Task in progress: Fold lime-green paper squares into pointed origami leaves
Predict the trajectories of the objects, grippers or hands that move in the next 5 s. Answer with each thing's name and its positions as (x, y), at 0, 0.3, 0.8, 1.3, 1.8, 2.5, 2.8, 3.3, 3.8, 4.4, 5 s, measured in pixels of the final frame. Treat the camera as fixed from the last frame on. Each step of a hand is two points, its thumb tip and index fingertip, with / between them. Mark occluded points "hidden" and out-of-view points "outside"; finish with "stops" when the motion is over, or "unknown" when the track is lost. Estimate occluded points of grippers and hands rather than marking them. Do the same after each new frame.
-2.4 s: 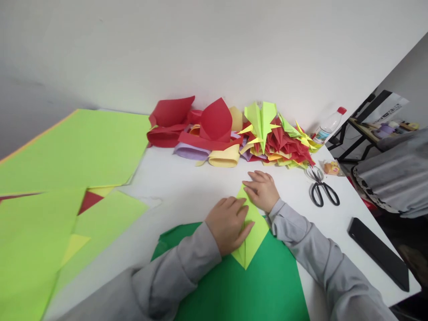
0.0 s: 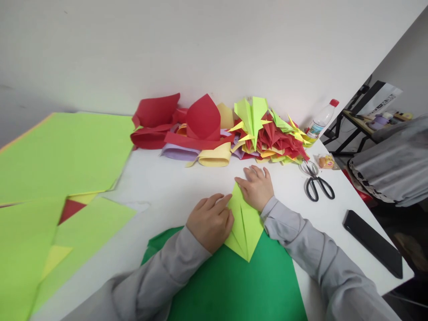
left hand: (230, 209)/(230, 214) (231, 209)/(230, 213) (230, 206)/(231, 210) (242, 213)/(243, 200) (242, 213)/(243, 200) (241, 213)/(240, 196) (242, 212)/(240, 195) (242, 213)/(240, 195) (242, 213)/(240, 198) (242, 212)/(238, 197) (244, 213)/(242, 187)
right hand: (240, 184)/(235, 179) (244, 180)/(240, 176) (242, 183)/(240, 176) (240, 188)/(234, 185) (241, 188)/(235, 187) (242, 190)/(234, 184) (242, 190)/(235, 186) (247, 194)/(240, 194) (259, 205)/(249, 205) (264, 214)/(253, 214) (260, 243)/(250, 244)

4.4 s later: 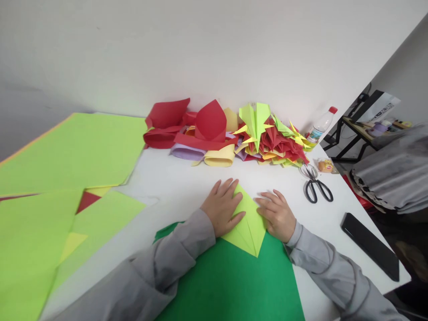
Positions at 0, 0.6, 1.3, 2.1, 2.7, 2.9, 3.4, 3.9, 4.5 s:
left hand: (243, 211)/(240, 197) (245, 212)/(243, 187) (245, 211)/(243, 187) (238, 198)/(240, 183) (243, 227)/(247, 192) (244, 229)/(248, 193) (241, 222)/(248, 197) (225, 203)/(241, 192) (227, 205)/(242, 204)
right hand: (263, 213)/(253, 213) (260, 241)/(249, 242) (261, 254)/(250, 252) (251, 254)/(244, 242) (251, 250)/(245, 239) (247, 252)/(242, 235) (248, 250)/(242, 238) (248, 252)/(244, 238) (253, 245)/(247, 226)

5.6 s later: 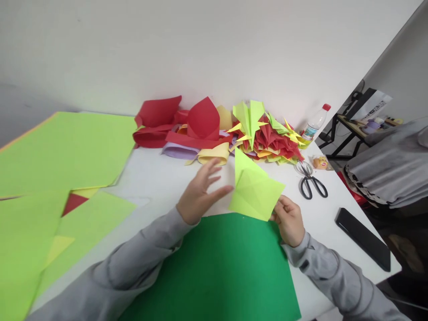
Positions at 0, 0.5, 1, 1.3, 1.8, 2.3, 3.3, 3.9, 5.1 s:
folded lime-green origami paper: (254, 189) (243, 215) (246, 222) (248, 221) (249, 219) (248, 218) (247, 222) (250, 217) (250, 214)
left hand: (231, 185)/(222, 158) (245, 207)/(247, 195) (240, 247)/(251, 204) (238, 222)/(249, 208) (241, 226)/(254, 213) (229, 212)/(247, 207) (236, 230)/(249, 213) (238, 234)/(248, 214) (239, 229)/(248, 191)
right hand: (272, 202)/(266, 200) (263, 211)/(263, 196) (269, 216)/(258, 206) (267, 210)/(260, 204) (245, 237)/(244, 233) (244, 240)/(239, 230) (251, 230)/(244, 215) (249, 229)/(242, 213) (248, 229)/(241, 209)

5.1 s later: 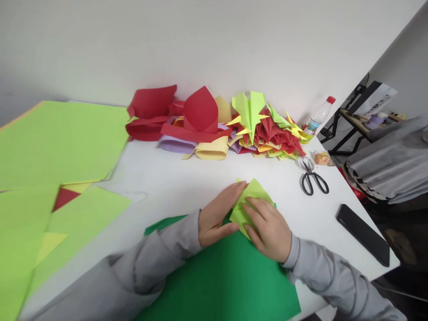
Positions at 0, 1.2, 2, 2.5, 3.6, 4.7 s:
folded lime-green origami paper: (250, 210) (248, 217) (248, 217) (248, 217) (249, 217) (239, 207)
left hand: (238, 226)/(248, 187) (245, 199)/(249, 180) (244, 200)/(249, 181) (244, 199)/(248, 179) (243, 198)/(247, 179) (218, 219)/(232, 209)
right hand: (248, 226)/(241, 205) (251, 215)/(242, 192) (247, 219)/(240, 199) (249, 218)/(241, 197) (247, 220)/(244, 196) (231, 240)/(234, 215)

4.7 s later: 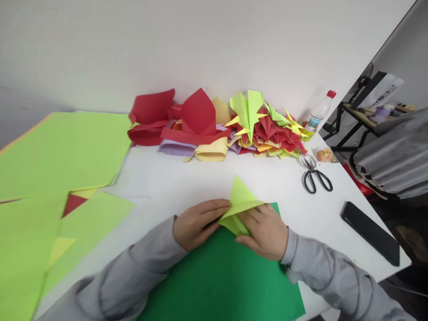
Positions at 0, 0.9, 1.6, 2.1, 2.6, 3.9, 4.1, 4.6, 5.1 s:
left hand: (219, 220)/(233, 210) (230, 233)/(231, 205) (235, 240)/(232, 210) (238, 245)/(232, 213) (233, 243)/(231, 213) (232, 242)/(231, 206) (232, 242)/(232, 206) (236, 241)/(235, 210) (225, 223)/(228, 204)
right hand: (233, 241)/(235, 215) (231, 243)/(233, 214) (232, 251)/(233, 218) (234, 248)/(233, 217) (224, 241)/(231, 211) (224, 242)/(232, 206) (224, 245)/(232, 210) (231, 242)/(238, 228) (240, 231)/(242, 217)

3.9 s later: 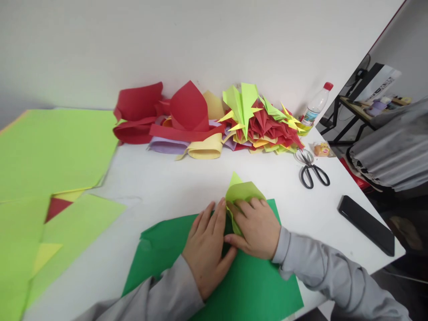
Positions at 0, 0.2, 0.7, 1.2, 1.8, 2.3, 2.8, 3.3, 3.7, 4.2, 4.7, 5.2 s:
folded lime-green origami paper: (241, 202) (242, 202) (242, 200) (242, 204) (235, 209) (234, 207) (232, 216) (229, 217) (228, 217) (228, 217) (228, 217) (230, 214)
left hand: (229, 239)/(226, 204) (229, 239)/(228, 204) (233, 239)/(232, 207) (221, 221)/(224, 202) (216, 217)/(223, 200) (209, 218)/(221, 205) (207, 220)/(222, 204) (203, 217)/(217, 209) (203, 218)/(216, 207) (203, 219)/(218, 206) (205, 219)/(221, 203) (212, 231)/(219, 208)
right hand: (220, 240)/(228, 204) (220, 243)/(228, 208) (228, 240)/(235, 225) (237, 229)/(239, 215) (229, 222)/(219, 209) (225, 224)/(212, 212) (217, 237)/(212, 210) (220, 239)/(211, 211) (222, 237)/(212, 211) (223, 232)/(213, 212) (221, 235)/(212, 212) (221, 239)/(214, 211)

